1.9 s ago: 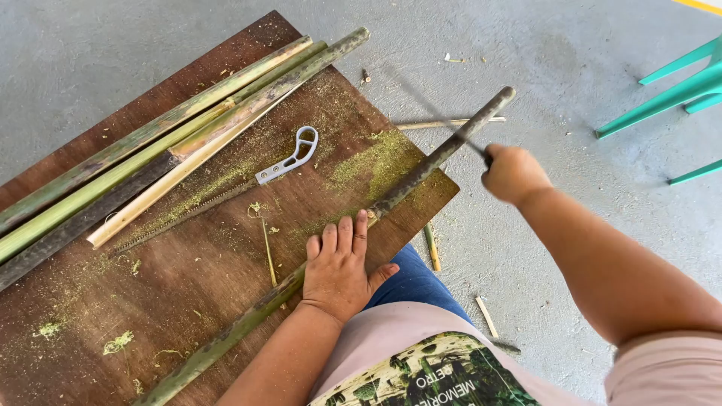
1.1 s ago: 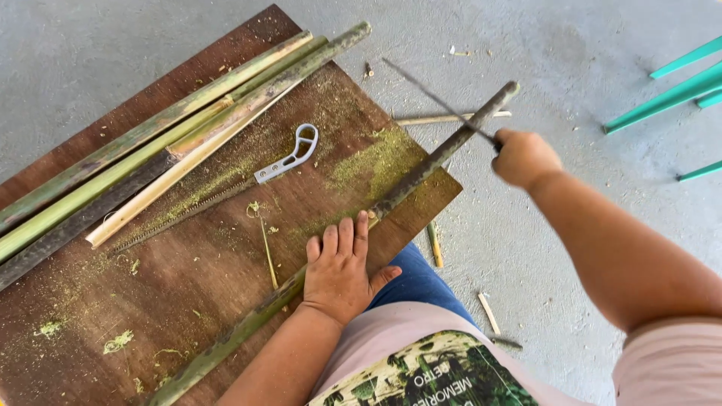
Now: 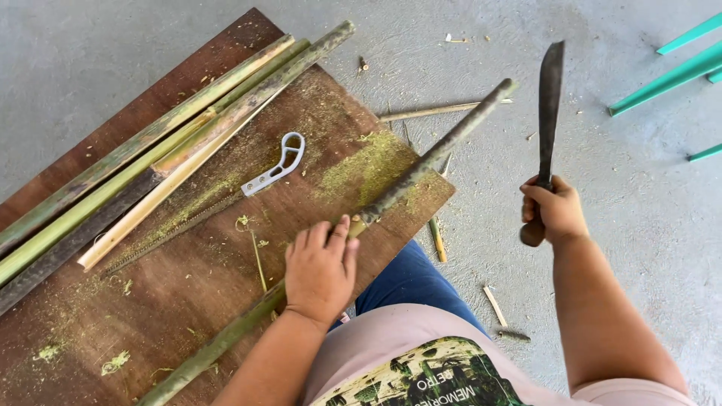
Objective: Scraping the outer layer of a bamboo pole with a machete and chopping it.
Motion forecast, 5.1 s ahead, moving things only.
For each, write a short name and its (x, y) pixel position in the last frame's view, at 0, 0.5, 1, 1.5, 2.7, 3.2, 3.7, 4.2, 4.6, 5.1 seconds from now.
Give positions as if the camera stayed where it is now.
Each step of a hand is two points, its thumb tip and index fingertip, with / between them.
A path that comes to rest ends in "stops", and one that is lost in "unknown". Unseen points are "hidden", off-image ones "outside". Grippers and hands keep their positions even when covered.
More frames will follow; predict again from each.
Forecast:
machete: (547, 135) (461, 123) (487, 91) (444, 117) (445, 113) (496, 79) (489, 74) (454, 111) (475, 83) (453, 80)
bamboo pole with a dark end: (355, 226) (355, 226) (357, 221) (356, 221) (357, 224) (359, 222) (358, 223) (357, 223) (354, 212) (327, 191)
left hand: (355, 243)/(345, 220) (357, 239)/(346, 220) (354, 241)/(347, 214) (353, 240)/(346, 214) (356, 242)/(347, 214) (356, 244)/(347, 217) (356, 242)/(350, 214) (353, 244)/(348, 214) (341, 234)/(341, 207) (326, 201)/(318, 189)
right hand: (523, 190)/(527, 188) (491, 174)/(502, 164) (507, 148)/(508, 141) (483, 162)/(481, 156) (490, 155)/(492, 146) (509, 130)/(508, 121) (504, 126)/(506, 118) (487, 149)/(486, 137) (502, 139)/(505, 131) (465, 130)/(479, 124)

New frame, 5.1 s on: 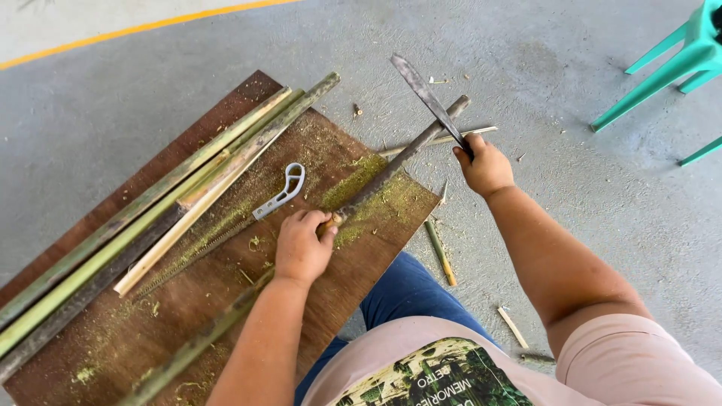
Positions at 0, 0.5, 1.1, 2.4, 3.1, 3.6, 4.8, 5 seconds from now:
machete: (435, 108) (418, 113) (392, 135) (425, 71) (424, 81) (412, 86) (382, 131) (428, 70)
left hand: (336, 228)/(327, 219) (346, 225)/(332, 221) (347, 227)/(338, 213) (343, 233)/(336, 211) (344, 234)/(340, 214) stops
right hand: (454, 149)/(466, 143) (441, 141)/(445, 148) (419, 153)/(435, 162) (435, 101)/(446, 125) (436, 108)/(448, 127) (427, 111)/(442, 132) (407, 136)/(429, 152) (433, 101)/(447, 125)

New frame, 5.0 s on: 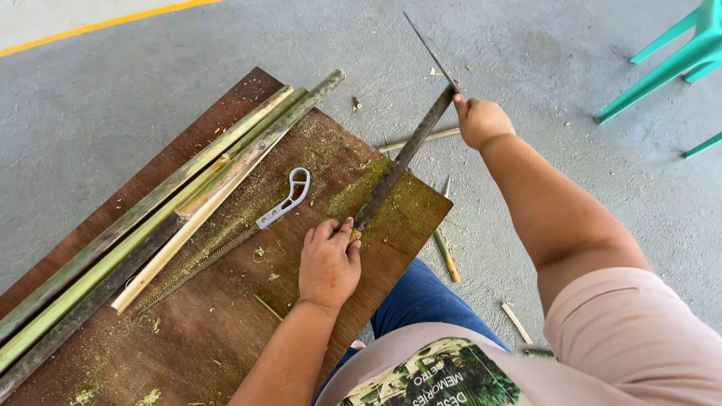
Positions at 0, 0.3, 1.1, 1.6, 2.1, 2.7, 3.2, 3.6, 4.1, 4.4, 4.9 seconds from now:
machete: (442, 70) (413, 112) (410, 119) (432, 74) (430, 77) (392, 146) (400, 133) (402, 131) (425, 113) (397, 138) (399, 135)
right hand: (448, 102)/(460, 127) (430, 130)/(451, 151) (431, 141)/(450, 157) (444, 113)/(460, 140) (442, 108)/(456, 130) (418, 161)/(439, 175) (425, 149)/(443, 164) (428, 151)/(449, 166) (439, 129)/(458, 144) (427, 155)/(447, 171) (417, 153)/(442, 170)

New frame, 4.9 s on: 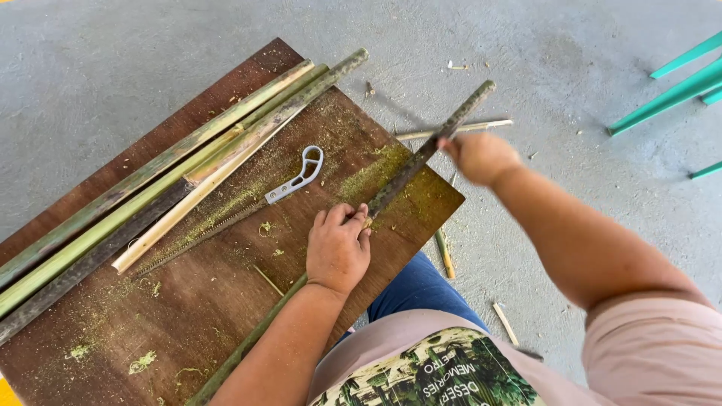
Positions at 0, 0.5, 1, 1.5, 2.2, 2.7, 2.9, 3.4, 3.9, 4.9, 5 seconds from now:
machete: (420, 123) (453, 97) (477, 73) (473, 77) (427, 120) (461, 94) (424, 122) (409, 141) (409, 141) (530, 182) (530, 200)
right hand: (436, 143)/(459, 163) (468, 115)/(481, 135) (488, 98)/(499, 124) (482, 104)/(494, 132) (447, 138)/(466, 156) (473, 119)/(488, 142) (440, 147)/(454, 160) (441, 148)/(458, 165) (439, 153)/(456, 167) (523, 191)/(519, 215) (514, 212)/(516, 227)

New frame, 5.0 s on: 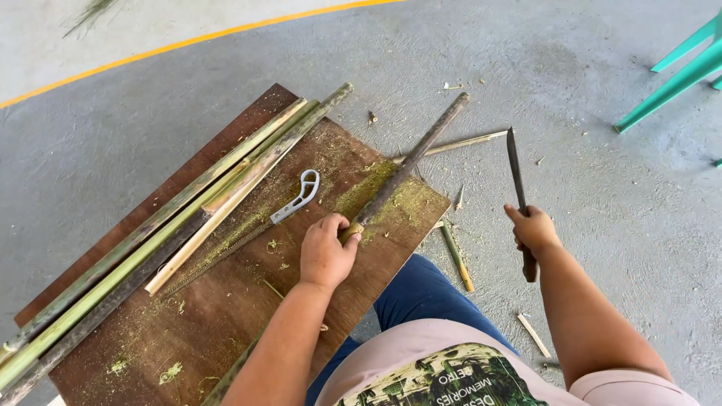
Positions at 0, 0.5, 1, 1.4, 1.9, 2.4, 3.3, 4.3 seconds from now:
machete: (520, 194) (545, 155) (506, 172) (494, 130) (461, 125) (478, 103) (491, 96) (475, 99)
bamboo pole with a dark end: (353, 230) (348, 246) (361, 221) (371, 207) (367, 207) stops
left hand: (358, 235)/(346, 229) (321, 306)/(304, 288) (352, 242)/(345, 224) (370, 227)/(353, 208) (366, 221)/(352, 209) (367, 221)/(353, 209) (370, 220)/(356, 212) (364, 220)/(350, 212)
right hand: (506, 207)/(511, 222) (534, 191)/(519, 184) (495, 208)/(494, 206) (499, 160)/(492, 161) (477, 145)/(474, 159) (491, 122)/(488, 137) (498, 115)/(490, 136) (481, 125)/(476, 142)

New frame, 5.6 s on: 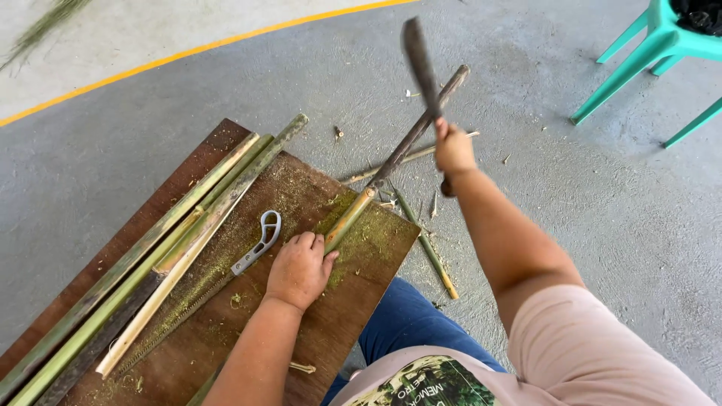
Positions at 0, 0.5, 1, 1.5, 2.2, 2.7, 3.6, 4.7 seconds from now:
machete: (431, 99) (412, 125) (403, 135) (398, 150) (431, 108) (427, 119) (407, 91) (380, 148)
right hand: (439, 120)/(436, 137) (423, 154)/(420, 166) (417, 157)/(418, 157) (417, 167)/(414, 179) (431, 135)/(419, 154) (427, 145)/(418, 164) (414, 104)/(425, 124) (402, 157)/(408, 158)

